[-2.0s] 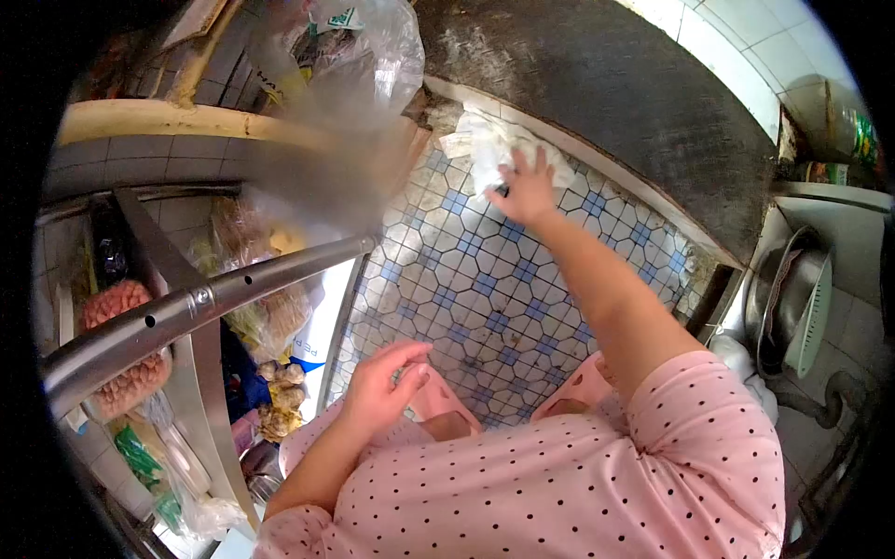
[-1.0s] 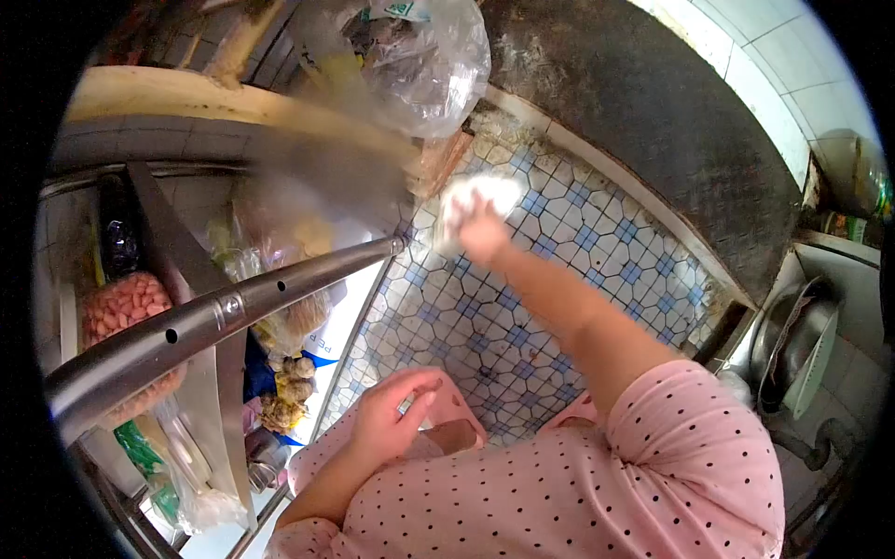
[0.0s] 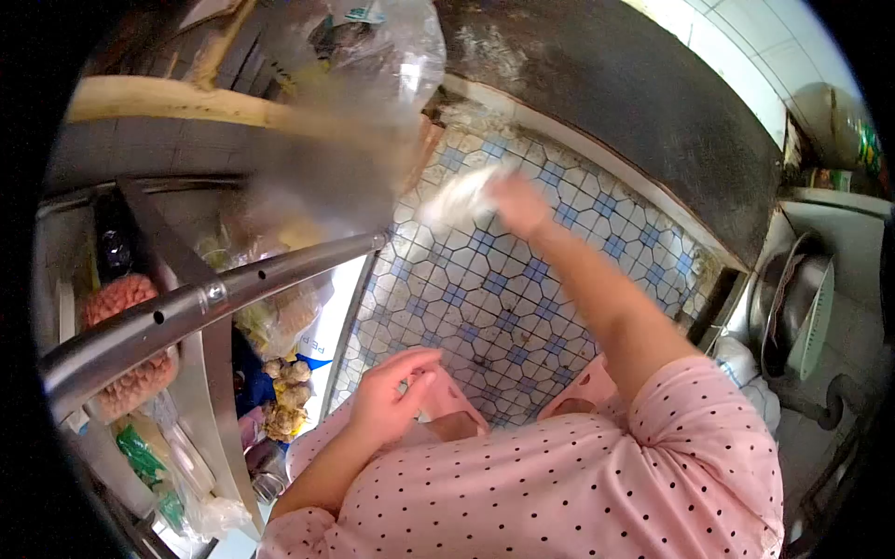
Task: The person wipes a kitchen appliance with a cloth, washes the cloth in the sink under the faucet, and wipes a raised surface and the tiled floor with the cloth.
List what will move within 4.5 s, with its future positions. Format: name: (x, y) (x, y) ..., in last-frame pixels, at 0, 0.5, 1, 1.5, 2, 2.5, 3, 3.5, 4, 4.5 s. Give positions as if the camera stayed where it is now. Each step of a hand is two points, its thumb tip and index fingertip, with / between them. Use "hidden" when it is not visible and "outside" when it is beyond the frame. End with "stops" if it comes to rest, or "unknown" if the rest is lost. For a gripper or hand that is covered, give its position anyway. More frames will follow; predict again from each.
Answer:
white cleaning cloth: (463, 197) (463, 252) (669, 245) (704, 268) (705, 280) (668, 234) (587, 308) (682, 300) (529, 350) (595, 334)
left hand: (431, 377)/(435, 354) (444, 359)/(448, 339) (485, 336)/(488, 322) (547, 322)/(550, 309) (536, 322)/(540, 308) (468, 371)/(472, 349) (477, 332)/(481, 315) (485, 412)/(497, 395) (473, 421)/(483, 406) (444, 411)/(449, 396)
right hand: (501, 204)/(494, 190) (488, 254)/(475, 235) (681, 286)/(679, 257) (700, 295)/(713, 284) (698, 293)/(712, 284) (673, 262)/(679, 230) (617, 330)/(609, 300) (686, 333)/(693, 308) (551, 373)/(542, 353) (581, 361)/(587, 354)

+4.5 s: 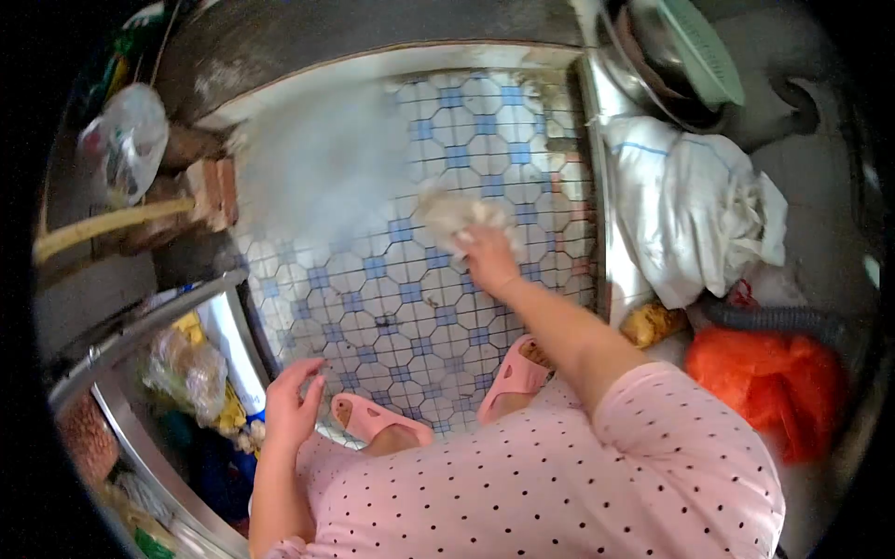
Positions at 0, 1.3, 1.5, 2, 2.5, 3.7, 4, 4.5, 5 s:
white cleaning cloth: (461, 219) (350, 296) (380, 220) (418, 201) (379, 229) (425, 236) (559, 140) (344, 136) (361, 209)
left hand: (321, 380)/(320, 363) (314, 401)/(310, 379) (311, 397)/(305, 375) (306, 403)/(302, 380) (316, 406)/(313, 386) (315, 403)/(312, 382) (307, 408)/(303, 389) (311, 420)/(305, 402) (317, 398)/(311, 377)
right hand: (469, 254)/(469, 243) (379, 299)/(362, 284) (418, 215)/(408, 200) (436, 206)/(430, 183) (397, 249)/(374, 216) (456, 247)/(448, 219) (555, 152)/(583, 149) (353, 157)/(342, 124) (385, 218)/(375, 185)

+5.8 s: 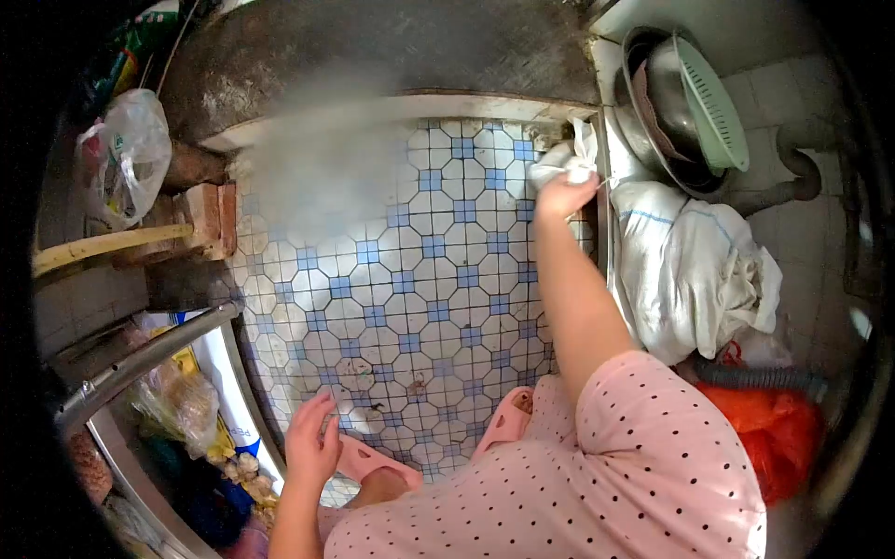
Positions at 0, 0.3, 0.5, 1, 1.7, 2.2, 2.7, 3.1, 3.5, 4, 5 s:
white cleaning cloth: (566, 159) (549, 133) (477, 164) (565, 137) (480, 202) (444, 192) (393, 279) (378, 305) (415, 178) (317, 236) (306, 298)
left hand: (334, 421)/(332, 404) (355, 454)/(353, 441) (372, 450)/(371, 435) (370, 455)/(369, 443) (372, 456)/(371, 441) (340, 498)/(335, 483) (323, 491)/(318, 471) (324, 492)/(320, 467) (304, 490)/(297, 473) (285, 503)/(275, 485) outside/(294, 558)
right hand: (567, 174)/(593, 171) (537, 137)/(569, 127) (474, 189)/(480, 154) (561, 147)/(575, 138) (490, 218)/(489, 200) (436, 210)/(441, 180) (413, 295)/(399, 278) (401, 319)/(381, 308) (419, 167)/(409, 144) (334, 244)/(314, 219) (329, 309)/(296, 291)

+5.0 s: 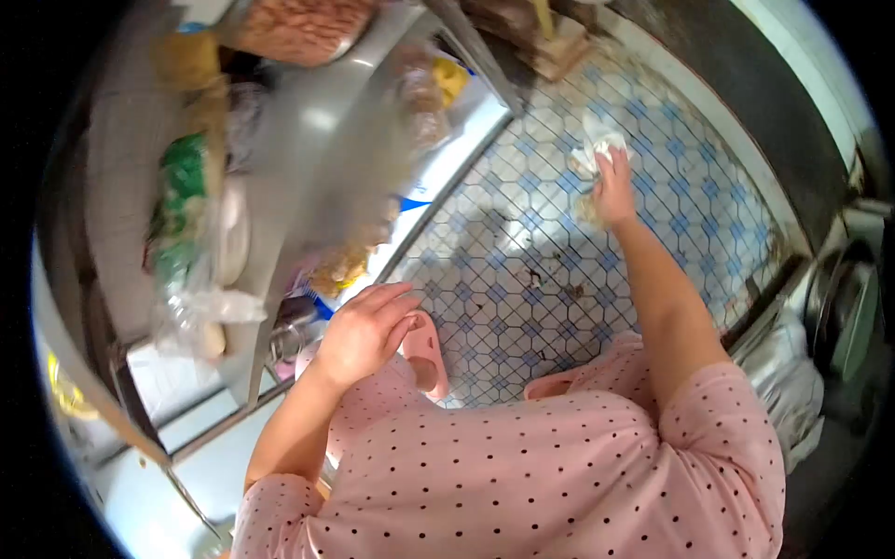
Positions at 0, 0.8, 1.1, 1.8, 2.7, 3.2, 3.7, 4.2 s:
white cleaning cloth: (596, 162) (650, 266) (607, 278) (636, 333) (600, 343) (554, 336) (644, 335) (646, 232)
left hand: (404, 322)/(412, 301) (462, 338)/(479, 318) (437, 341)/(449, 329) (424, 352)/(430, 340) (439, 367)/(456, 352) (429, 375)/(446, 358) (414, 365)/(429, 347) (382, 376)/(391, 355)
right hand: (600, 184)/(595, 152) (652, 292)/(660, 260) (592, 292)/(595, 277) (626, 341)/(631, 329) (600, 364)/(612, 350) (549, 349)/(566, 334) (619, 339)/(638, 324) (631, 242)/(646, 232)

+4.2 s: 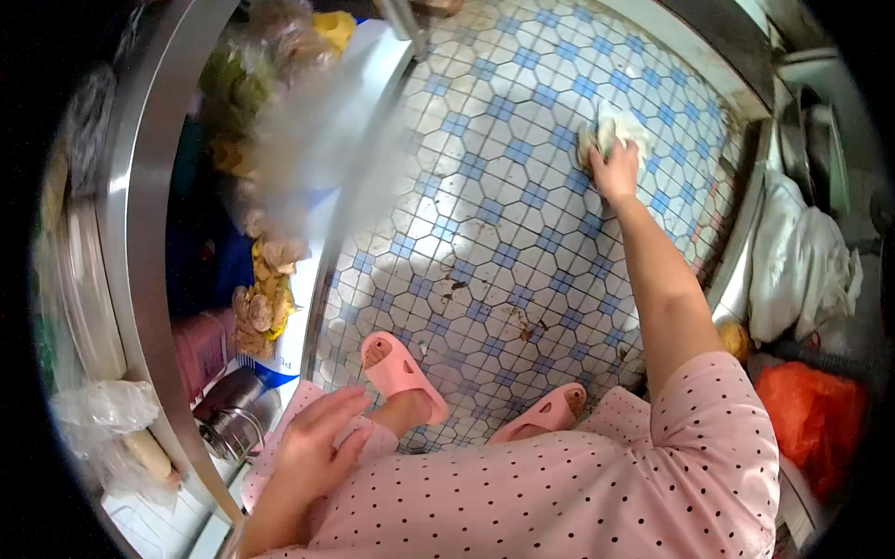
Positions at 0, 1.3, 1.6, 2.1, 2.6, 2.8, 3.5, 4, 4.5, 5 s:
white cleaning cloth: (610, 136) (456, 190) (438, 77) (367, 294) (369, 222) (393, 230) (403, 271) (432, 254) (512, 243) (550, 268)
left hand: (364, 437)/(365, 401) (343, 452)/(338, 421) (343, 447)/(336, 421) (336, 437)/(327, 409) (343, 441)/(337, 411) (342, 439)/(335, 409) (260, 504)/(255, 486) (284, 452)/(279, 430) (347, 422)/(350, 402) (408, 394)/(416, 372)
right hand: (597, 152)/(608, 136) (485, 192)/(465, 151) (449, 99)/(450, 65) (389, 302)/(381, 297) (384, 236)/(371, 230) (404, 219)/(391, 216) (436, 278)/(407, 277) (467, 259)/(442, 241) (546, 259)/(539, 235) (569, 287)/(569, 259)

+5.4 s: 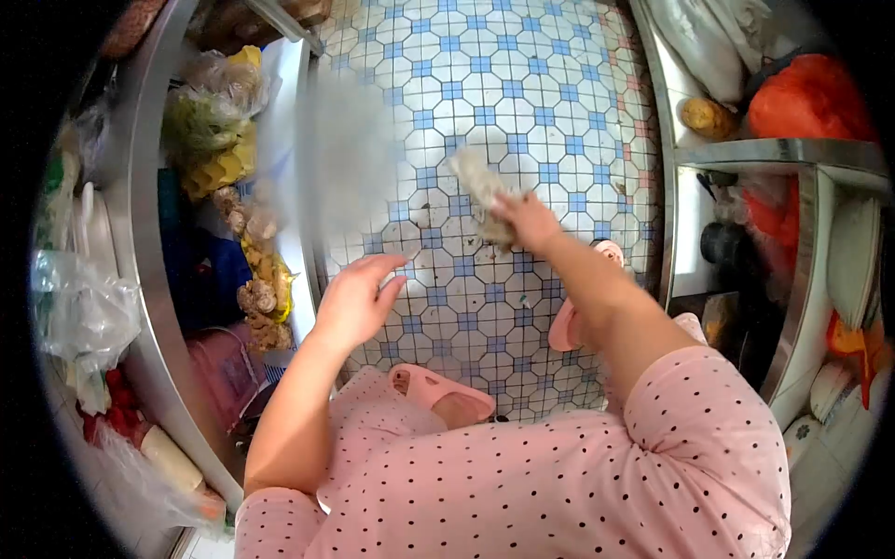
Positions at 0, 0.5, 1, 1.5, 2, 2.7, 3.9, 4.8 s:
white cleaning cloth: (484, 194) (475, 188) (474, 163) (432, 255) (347, 223) hidden (430, 169) (434, 285)
left hand: (399, 282)/(401, 263) (426, 234)/(431, 196) (480, 184)/(424, 135) (436, 248)/(411, 203) (352, 229)/(334, 202) (375, 159)/(370, 141) (431, 193)/(436, 170) (442, 301)/(442, 287)
right hand: (515, 226)/(496, 205) (508, 202)/(489, 186) (498, 194)/(493, 139) (490, 326)/(466, 243) (638, 372)/(623, 297) (648, 327)/(632, 245) (655, 319)/(644, 235) (633, 386)/(615, 301)

